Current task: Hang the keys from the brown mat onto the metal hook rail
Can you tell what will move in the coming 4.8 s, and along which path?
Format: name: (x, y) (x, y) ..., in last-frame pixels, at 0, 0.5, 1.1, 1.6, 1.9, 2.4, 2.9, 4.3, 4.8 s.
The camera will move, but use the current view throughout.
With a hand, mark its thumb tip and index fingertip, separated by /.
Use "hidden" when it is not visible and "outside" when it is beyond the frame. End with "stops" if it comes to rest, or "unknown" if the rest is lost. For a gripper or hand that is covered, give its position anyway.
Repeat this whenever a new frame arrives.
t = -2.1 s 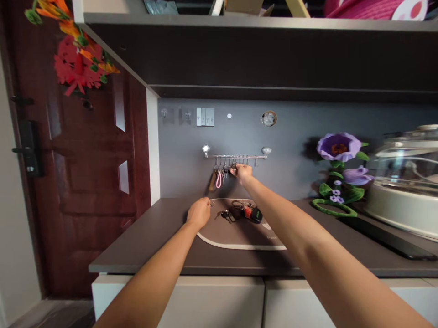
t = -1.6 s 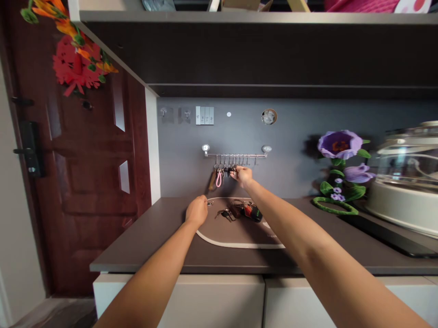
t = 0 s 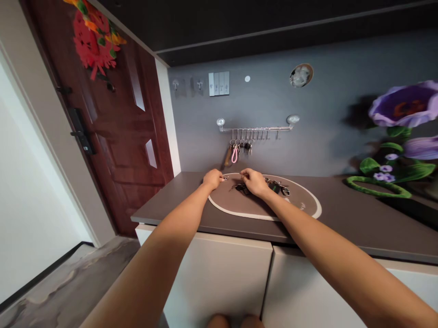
small silver key on ring: (224, 179) (224, 178) (231, 173) (235, 171) (234, 170) (237, 170) (249, 164) (253, 148) (254, 149)
left hand: (223, 180)/(224, 180) (222, 178)/(222, 181) (226, 170)/(228, 174) (232, 169)/(233, 173) (230, 168)/(231, 172) (234, 171)/(234, 176) (233, 175)/(234, 179) stops
right hand: (244, 177)/(239, 174) (242, 178)/(237, 176) (238, 177)/(235, 176) (237, 174)/(238, 174) (239, 172)/(238, 173) (241, 167)/(241, 169) (252, 158)/(252, 161) (257, 141)/(259, 140) (258, 143)/(258, 144)

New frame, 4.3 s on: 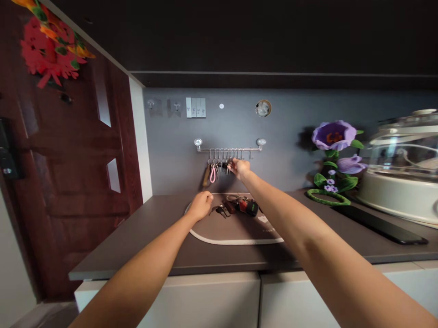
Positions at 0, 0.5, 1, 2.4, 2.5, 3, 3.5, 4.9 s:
bunch of black and silver keys: (222, 210) (222, 210) (222, 210) (222, 210) (222, 209) (221, 203) (219, 198) (224, 201)
left hand: (212, 197)/(214, 201) (212, 197)/(213, 202) (214, 199)/(216, 202) (216, 198)/(217, 201) (216, 196)/(217, 199) (216, 190)/(215, 191) (211, 186)/(213, 187) (219, 190)/(218, 191)
right hand: (233, 159)/(235, 159) (233, 162)/(233, 162) (233, 167)/(234, 165) (233, 196)/(227, 194) (232, 195)/(226, 193) (230, 195)/(224, 193) (223, 198)/(218, 194) (229, 188)/(226, 190)

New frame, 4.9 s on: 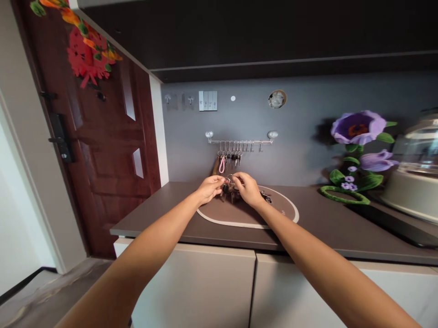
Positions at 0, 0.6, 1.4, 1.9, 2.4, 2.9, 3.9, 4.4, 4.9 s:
bunch of black and silver keys: (228, 189) (236, 174) (246, 159) (244, 161) (245, 164) stops
keys with brown leather fob: (237, 194) (237, 194) (237, 194) (237, 194) (237, 194) (237, 194) (237, 194) (234, 192) (229, 184)
left hand: (226, 179)/(225, 180) (229, 182)/(228, 183) (228, 184)/(228, 187) (229, 184)/(228, 188) (227, 184)/(226, 187) (228, 190)/(226, 188) (240, 197)/(233, 202) (231, 193)/(226, 196) (224, 178)/(227, 179)

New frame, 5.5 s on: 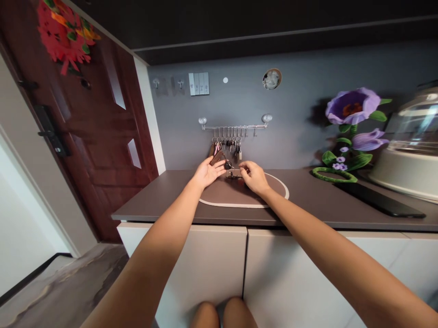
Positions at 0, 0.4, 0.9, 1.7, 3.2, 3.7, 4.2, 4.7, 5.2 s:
keys with brown leather fob: (223, 161) (226, 163) (230, 164) (239, 170) (241, 166) (247, 151) stops
left hand: (214, 156)/(223, 155) (217, 157)/(227, 156) (217, 159)/(225, 159) (234, 168)/(233, 170) (231, 168)/(233, 171) stops
right hand: (242, 169)/(238, 168) (237, 170)/(236, 169) (240, 165)/(239, 168) (242, 163)/(241, 165) (245, 149)/(245, 155) (249, 132)/(250, 138) (248, 132)/(247, 138) (247, 135)/(246, 140) (247, 139)/(245, 141)

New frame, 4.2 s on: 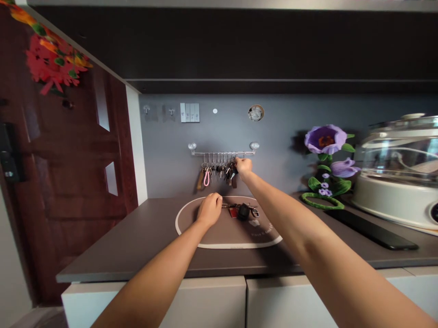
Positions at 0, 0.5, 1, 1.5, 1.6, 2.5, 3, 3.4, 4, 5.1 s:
black car key bunch with red tag: (242, 211) (242, 211) (242, 211) (242, 211) (242, 211) (247, 211) (240, 209) (233, 202) (232, 192) (241, 196)
left hand: (220, 197)/(222, 202) (219, 197)/(221, 201) (220, 197)/(221, 202) (221, 200)/(222, 204) (222, 201)/(223, 204) (251, 218)/(238, 214) (240, 207)/(234, 209) (231, 194)/(230, 197) (221, 185)/(222, 185) (226, 192)/(227, 186)
right hand: (237, 158)/(236, 164) (236, 161)/(236, 165) (236, 165)/(235, 167) (239, 174)/(238, 171) (239, 176)/(238, 173) (257, 198)/(253, 197) (256, 198)/(252, 198) (253, 199)/(250, 200) (251, 198)/(247, 196) (252, 192)/(249, 195)

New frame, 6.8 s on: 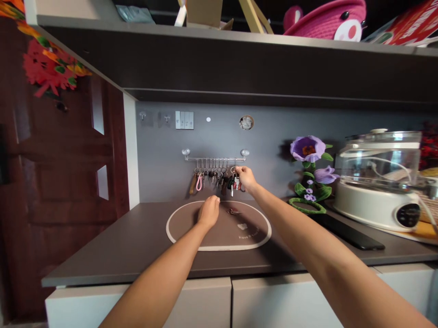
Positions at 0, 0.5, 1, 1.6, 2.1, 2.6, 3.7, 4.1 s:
left hand: (218, 198)/(219, 205) (215, 198)/(217, 204) (215, 198)/(217, 205) (216, 199)/(218, 205) (218, 203)/(220, 204) (220, 209)/(221, 207) stops
right hand: (236, 166)/(235, 171) (232, 163)/(231, 168) (232, 166)/(231, 171) (234, 170)/(232, 171) (235, 183)/(234, 182) (232, 209)/(232, 212) (230, 202)/(229, 203) (233, 197)/(233, 199)

